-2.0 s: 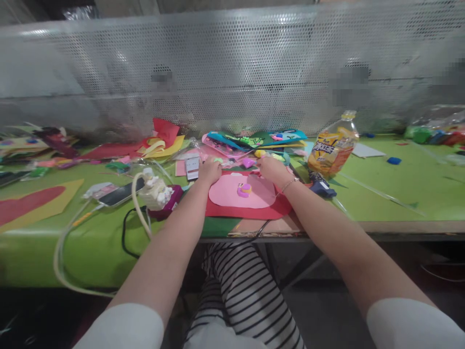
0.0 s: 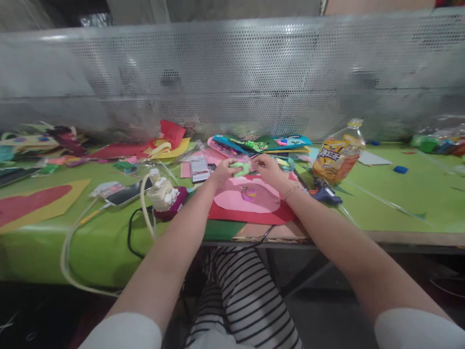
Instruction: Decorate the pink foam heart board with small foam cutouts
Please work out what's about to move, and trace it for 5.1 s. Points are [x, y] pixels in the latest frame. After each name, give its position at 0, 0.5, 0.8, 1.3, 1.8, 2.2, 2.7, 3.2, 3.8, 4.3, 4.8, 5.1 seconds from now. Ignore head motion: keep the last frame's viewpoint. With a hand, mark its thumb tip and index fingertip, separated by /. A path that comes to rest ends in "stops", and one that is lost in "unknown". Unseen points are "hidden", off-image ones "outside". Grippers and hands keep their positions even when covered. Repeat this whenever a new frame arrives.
left hand: [243, 170]/[241, 166] [242, 170]/[241, 166] [236, 169]/[234, 167] [231, 167]/[234, 156] [237, 165]/[240, 160] [241, 165]/[243, 160] [245, 166]/[246, 162] [242, 165]/[244, 165] [243, 164]/[243, 169] [244, 166]/[243, 172] stops
right hand: [254, 165]/[251, 166] [255, 163]/[251, 167] [256, 162]/[255, 169] [251, 168]/[246, 168] [249, 161]/[251, 173] [247, 166]/[247, 172] [246, 170]/[246, 173] [248, 167]/[255, 175] [247, 167]/[250, 176] [244, 174]/[247, 178] [244, 180]/[246, 178] [245, 167]/[249, 178]

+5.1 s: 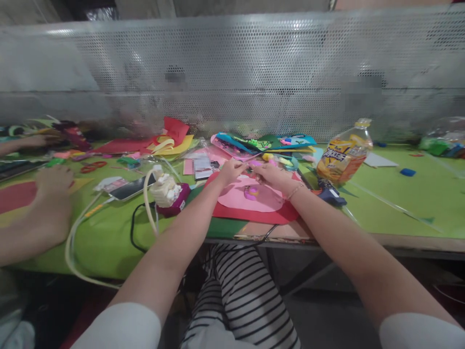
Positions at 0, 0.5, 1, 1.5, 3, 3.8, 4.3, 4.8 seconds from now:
small clear bag of light green foam cutouts: [246, 170] [244, 170] [235, 167] [236, 169] [235, 170] [232, 166] [233, 166] [231, 162]
left hand: [250, 165]/[248, 172] [250, 165]/[248, 172] [238, 160]/[239, 166] [239, 163]/[241, 168] [238, 164]/[240, 169] [232, 171]/[233, 163] [231, 171]/[232, 164] [228, 167]/[229, 160]
right hand: [248, 165]/[252, 177] [249, 172]/[254, 174] [239, 184]/[237, 186] [239, 188]/[234, 193] [241, 186]/[229, 187] [241, 192]/[234, 196] [243, 191]/[236, 195] [244, 190]/[240, 194]

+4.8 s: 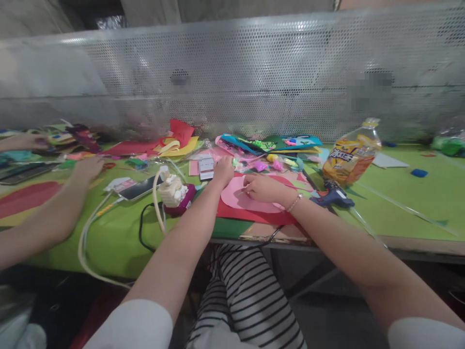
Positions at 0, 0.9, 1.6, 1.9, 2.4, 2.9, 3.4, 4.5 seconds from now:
small clear bag of light green foam cutouts: [235, 163] [251, 165] [255, 166] [254, 167] [253, 167] [239, 166] stops
left hand: [233, 168]/[233, 161] [248, 170]/[253, 161] [253, 171]/[257, 162] [252, 173]/[258, 164] [251, 172]/[254, 163] [234, 170]/[237, 164] stops
right hand: [249, 191]/[245, 195] [260, 166]/[254, 167] [264, 167]/[261, 170] [261, 168]/[260, 173] [264, 161]/[263, 168] [256, 163]/[257, 172] [251, 176]/[249, 170] [251, 178]/[250, 172]

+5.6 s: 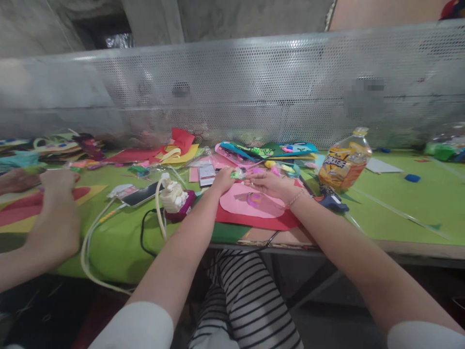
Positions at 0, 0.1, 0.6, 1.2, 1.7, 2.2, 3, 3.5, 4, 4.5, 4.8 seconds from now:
small clear bag of light green foam cutouts: [238, 174] [237, 174] [239, 174] [248, 174] stops
left hand: [238, 178]/[237, 174] [238, 178]/[237, 174] [236, 178]/[238, 170] [257, 176]/[257, 175] [259, 180]/[259, 179] [258, 181]/[258, 178] [258, 180]/[258, 180] [257, 175]/[258, 175] [256, 178]/[256, 178] stops
right hand: [251, 182]/[249, 178] [252, 182]/[248, 176] [252, 176]/[251, 175] [255, 169]/[252, 169] [252, 173]/[251, 173] [252, 173]/[253, 174] [252, 172]/[252, 175] [252, 169]/[251, 173] [252, 171]/[254, 176] [252, 170]/[252, 174] [251, 173]/[252, 176]

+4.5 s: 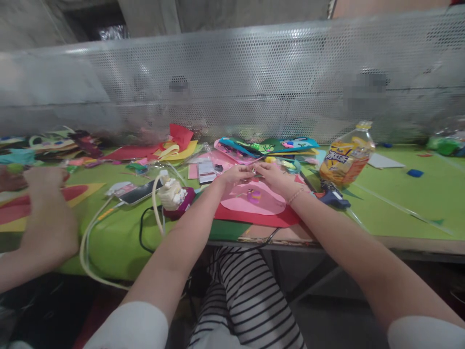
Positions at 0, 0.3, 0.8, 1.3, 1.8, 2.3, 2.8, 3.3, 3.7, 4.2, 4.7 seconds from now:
small clear bag of light green foam cutouts: [248, 173] [248, 172] [241, 172] [237, 171] stops
left hand: [257, 175]/[255, 175] [256, 177]/[255, 175] [243, 167]/[241, 166] [242, 164]/[240, 167] [242, 164]/[241, 167] [239, 158]/[241, 166] stops
right hand: [253, 166]/[252, 171] [251, 170]/[252, 172] [246, 172]/[247, 174] [239, 190]/[234, 194] [237, 193]/[234, 198] [243, 190]/[234, 193] [246, 191]/[233, 192] [244, 197]/[235, 197] [249, 180]/[241, 182] [251, 196]/[251, 195] [256, 195]/[252, 195]

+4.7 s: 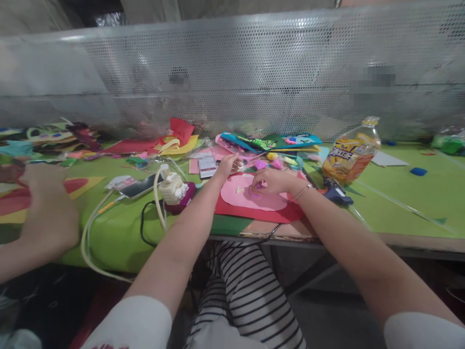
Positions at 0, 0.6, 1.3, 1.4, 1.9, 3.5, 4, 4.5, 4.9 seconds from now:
left hand: [239, 152]/[242, 162] [239, 153]/[242, 162] [239, 153]/[241, 163] [239, 153]/[242, 163] [238, 153]/[241, 162] [239, 164]/[241, 167] [238, 169]/[238, 165] [241, 175]/[238, 173] [239, 171]/[240, 162]
right hand: [257, 191]/[253, 191] [251, 184]/[249, 187] [254, 190]/[260, 189] [255, 189]/[260, 189] [254, 192]/[259, 190] [244, 189]/[237, 191] [242, 193]/[236, 194] [243, 195]/[234, 199] [257, 169]/[246, 166]

